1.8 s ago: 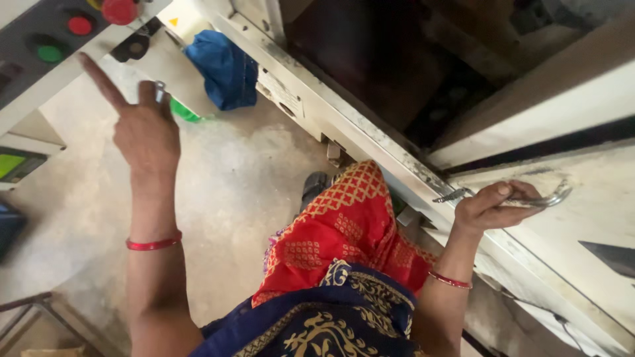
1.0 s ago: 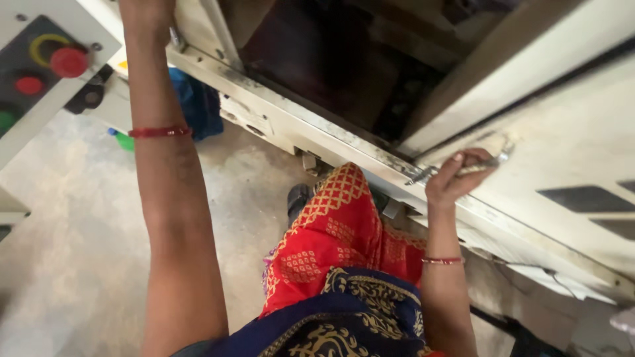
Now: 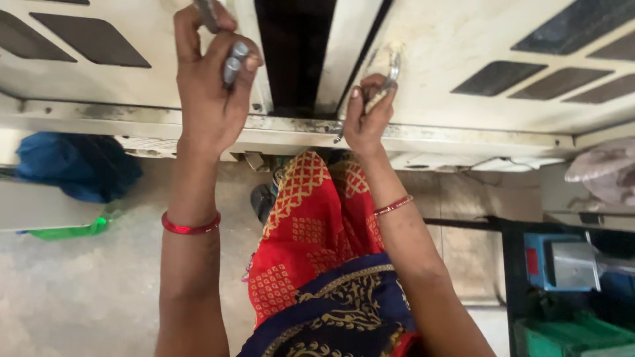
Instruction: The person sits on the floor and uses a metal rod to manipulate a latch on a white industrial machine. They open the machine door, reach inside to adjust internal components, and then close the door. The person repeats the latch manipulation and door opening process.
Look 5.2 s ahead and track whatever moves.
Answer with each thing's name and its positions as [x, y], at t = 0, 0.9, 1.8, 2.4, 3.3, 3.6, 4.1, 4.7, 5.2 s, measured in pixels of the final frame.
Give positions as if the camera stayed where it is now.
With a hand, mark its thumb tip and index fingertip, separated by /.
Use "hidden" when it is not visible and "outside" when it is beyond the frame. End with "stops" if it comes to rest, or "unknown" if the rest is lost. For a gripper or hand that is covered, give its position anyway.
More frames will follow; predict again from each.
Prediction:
white sliding machine door: [486, 60] [399, 59] [345, 60] stops
white sliding machine door: [109, 55] [257, 1] [243, 74] stops
shiny steel rod: [231, 71] [375, 70] [334, 153] [430, 224] [559, 280] [556, 278] [559, 275] [560, 271] [568, 273]
shiny steel rod: [239, 54] [388, 55] [330, 159] [393, 208] [409, 260] stops
left hand: [256, 50]/[250, 58] [414, 64]/[401, 53] [338, 122]/[340, 129] [391, 206]/[396, 211] [410, 255]/[415, 262] stops
right hand: [359, 89]/[376, 75] [374, 68]/[426, 54] [348, 162]/[334, 145] [423, 242]/[424, 241] [537, 272]/[548, 276] [531, 269]/[541, 274] [539, 266]/[547, 272] [542, 264]/[552, 270] [556, 267]/[567, 272]

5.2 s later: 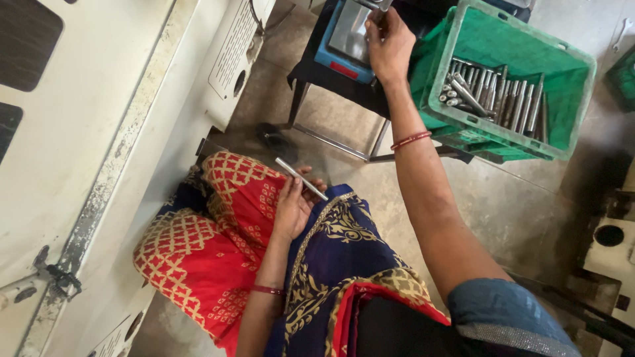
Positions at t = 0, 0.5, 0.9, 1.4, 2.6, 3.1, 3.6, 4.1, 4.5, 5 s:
shiny steel rod: [378, 14] [287, 184] [297, 190] [299, 188] [299, 186] [299, 185] [301, 183] [286, 180] [208, 246] [193, 291]
shiny steel rod: [302, 179] [290, 172] [300, 166] [390, 27] [399, 2] outside [421, 26] [328, 94] [249, 234] [237, 274]
left hand: [296, 178]/[308, 169] [290, 175]/[300, 162] [294, 178]/[301, 159] [293, 177]/[305, 166] [295, 175]/[306, 165] [295, 175]/[306, 165] [295, 173]/[305, 163] [281, 176]/[281, 158] [194, 255]/[195, 221] [182, 305]/[184, 264]
right hand: [367, 24]/[376, 14] [303, 192]/[300, 176] [311, 182]/[302, 169] [377, 41]/[382, 32] [379, 25]/[390, 17] [377, 21]/[389, 12] [407, 26]/[403, 23] [324, 107]/[321, 113] [268, 238]/[251, 223] [262, 277]/[245, 268]

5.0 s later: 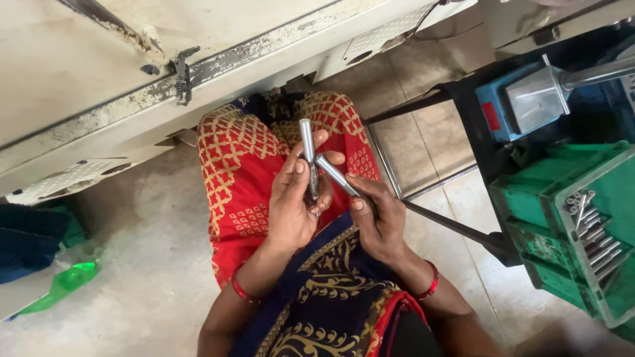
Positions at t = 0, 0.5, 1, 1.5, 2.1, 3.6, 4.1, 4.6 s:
shiny steel rod: [310, 159] [291, 161] [299, 179] [303, 175] [291, 186] [302, 185] [308, 193] [324, 193]
shiny steel rod: [340, 179] [323, 187] [322, 176] [315, 176] [313, 171] [340, 173] [346, 171] [348, 169]
left hand: [299, 160]/[319, 135] [292, 176]/[314, 147] [290, 188]/[310, 153] [284, 183]/[303, 147] [273, 174]/[305, 152] [312, 195]/[307, 154] [292, 191]/[316, 168] [310, 193]/[309, 167]
right hand: [357, 200]/[353, 181] [335, 201]/[335, 184] [346, 192]/[333, 180] [321, 198]/[328, 172] [327, 189]/[323, 187] [354, 198]/[344, 172] [349, 185]/[339, 174] [335, 206]/[338, 172]

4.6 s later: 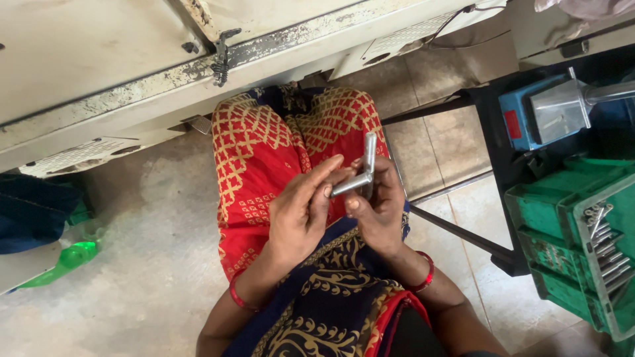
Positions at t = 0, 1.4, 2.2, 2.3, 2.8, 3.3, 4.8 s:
shiny steel rod: [344, 186] [313, 171] [350, 173] [412, 202] [529, 229] [437, 188] hidden
shiny steel rod: [369, 166] [335, 167] [354, 176] [417, 200] [532, 221] [435, 181] hidden
left hand: [329, 186]/[333, 159] [307, 171]/[319, 151] [352, 181]/[355, 160] [351, 178]/[363, 163] [369, 185]/[381, 175] [388, 186]/[400, 168] [327, 174]/[340, 150]
right hand: [353, 200]/[358, 167] [336, 185]/[340, 157] [350, 195]/[343, 187] [424, 187]/[413, 186] [533, 223]/[528, 215] [427, 187]/[424, 178] outside

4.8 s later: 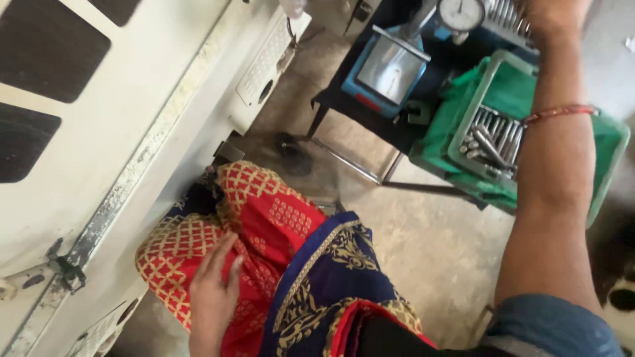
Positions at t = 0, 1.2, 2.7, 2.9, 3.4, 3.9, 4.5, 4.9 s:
left hand: [238, 258]/[230, 234] [238, 275]/[230, 255] [242, 268]/[234, 245] [242, 265]/[236, 241] [242, 264]/[235, 241] [247, 263]/[238, 241] stops
right hand: outside [468, 3]/outside outside outside outside [467, 3]/outside [465, 11]/[470, 3] [463, 13]/[479, 9]

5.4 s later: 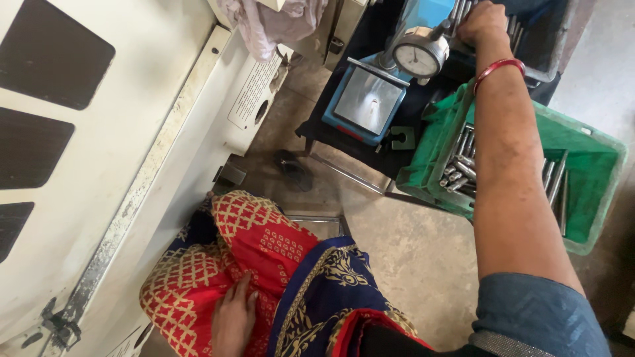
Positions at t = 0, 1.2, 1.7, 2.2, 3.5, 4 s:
left hand: [255, 292]/[245, 271] [254, 290]/[245, 273] [254, 291]/[245, 272] [230, 299]/[225, 277] [226, 308]/[224, 294] [228, 306]/[226, 293]
right hand: [458, 29]/[476, 17] [439, 21]/[449, 8] [440, 19]/[447, 7] unknown

